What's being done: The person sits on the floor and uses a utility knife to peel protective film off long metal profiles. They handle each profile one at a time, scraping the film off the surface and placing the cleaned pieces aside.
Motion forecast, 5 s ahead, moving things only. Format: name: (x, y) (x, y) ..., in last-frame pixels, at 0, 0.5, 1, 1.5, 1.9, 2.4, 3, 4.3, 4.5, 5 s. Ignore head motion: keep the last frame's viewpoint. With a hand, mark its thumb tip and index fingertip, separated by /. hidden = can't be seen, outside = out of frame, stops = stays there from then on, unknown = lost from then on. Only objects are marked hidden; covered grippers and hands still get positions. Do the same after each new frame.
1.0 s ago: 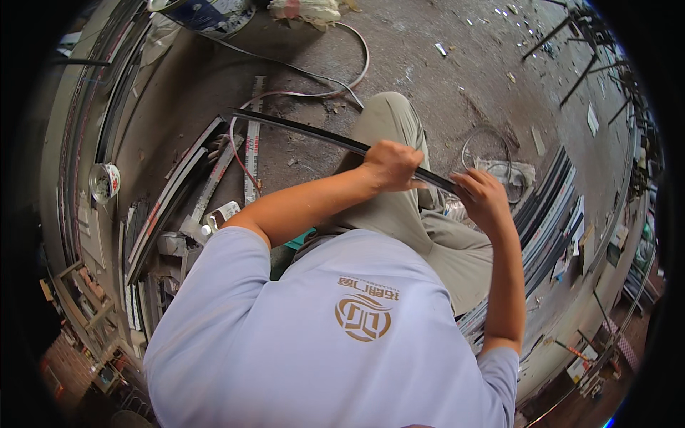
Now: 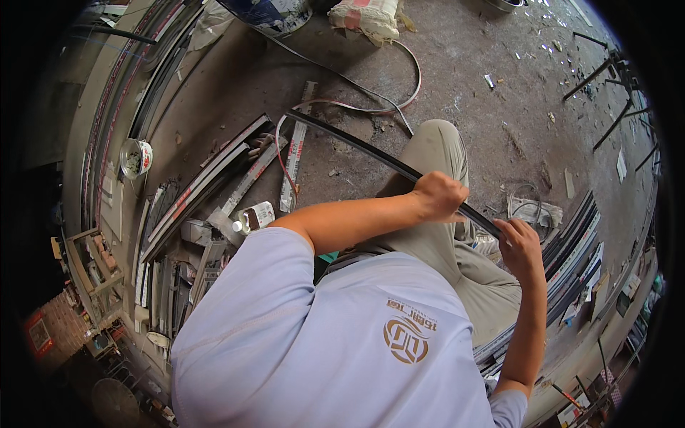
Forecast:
long black metal profile: (396, 166) (384, 158) (405, 171) (419, 179) (432, 170) (437, 166) (443, 181) (431, 171) (440, 168) (446, 174)
green-handled cutting tool: hidden hidden hidden hidden (417, 314) (417, 313) (496, 342) (514, 270) (529, 323) (425, 335)
left hand: (462, 222)/(452, 198) (463, 217)/(454, 195) (459, 220)/(449, 198) (451, 209)/(440, 189) (446, 193)/(435, 165) (449, 189)/(442, 160) (456, 200)/(449, 175) (464, 190)/(447, 169) (464, 187)/(443, 163) (460, 205)/(453, 174)
right hand: (504, 237)/(497, 222) (473, 213)/(472, 204) (483, 219)/(488, 217) (476, 325)/(475, 326) (407, 315)/(411, 321) (408, 315)/(410, 320) (496, 338)/(489, 333) (508, 279)/(508, 270) (526, 312)/(519, 307) (438, 330)/(438, 335)

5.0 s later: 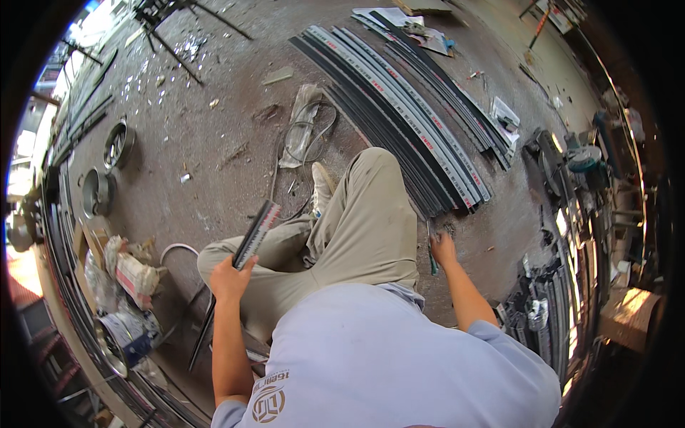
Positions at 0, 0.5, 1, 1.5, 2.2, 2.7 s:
long black metal profile: (230, 273) (311, 182) (392, 149) (374, 146) (360, 135) (360, 135)
green-handled cutting tool: (432, 253) (426, 251) (418, 249) (418, 249) hidden hidden
coiled gray sealing strip: (304, 140) (304, 140) (304, 140) (304, 140) (292, 153) (294, 161)
left hand: (256, 259)/(235, 260) (357, 201)/(353, 159) (246, 247)/(229, 232) (212, 281)/(198, 282) (224, 274)/(200, 284) (229, 269)/(204, 275)
right hand: (430, 236)/(438, 233) (372, 197)/(376, 179) (419, 187)/(431, 184) (396, 194)/(405, 191) (310, 164)/(306, 150) (313, 212)/(303, 208)

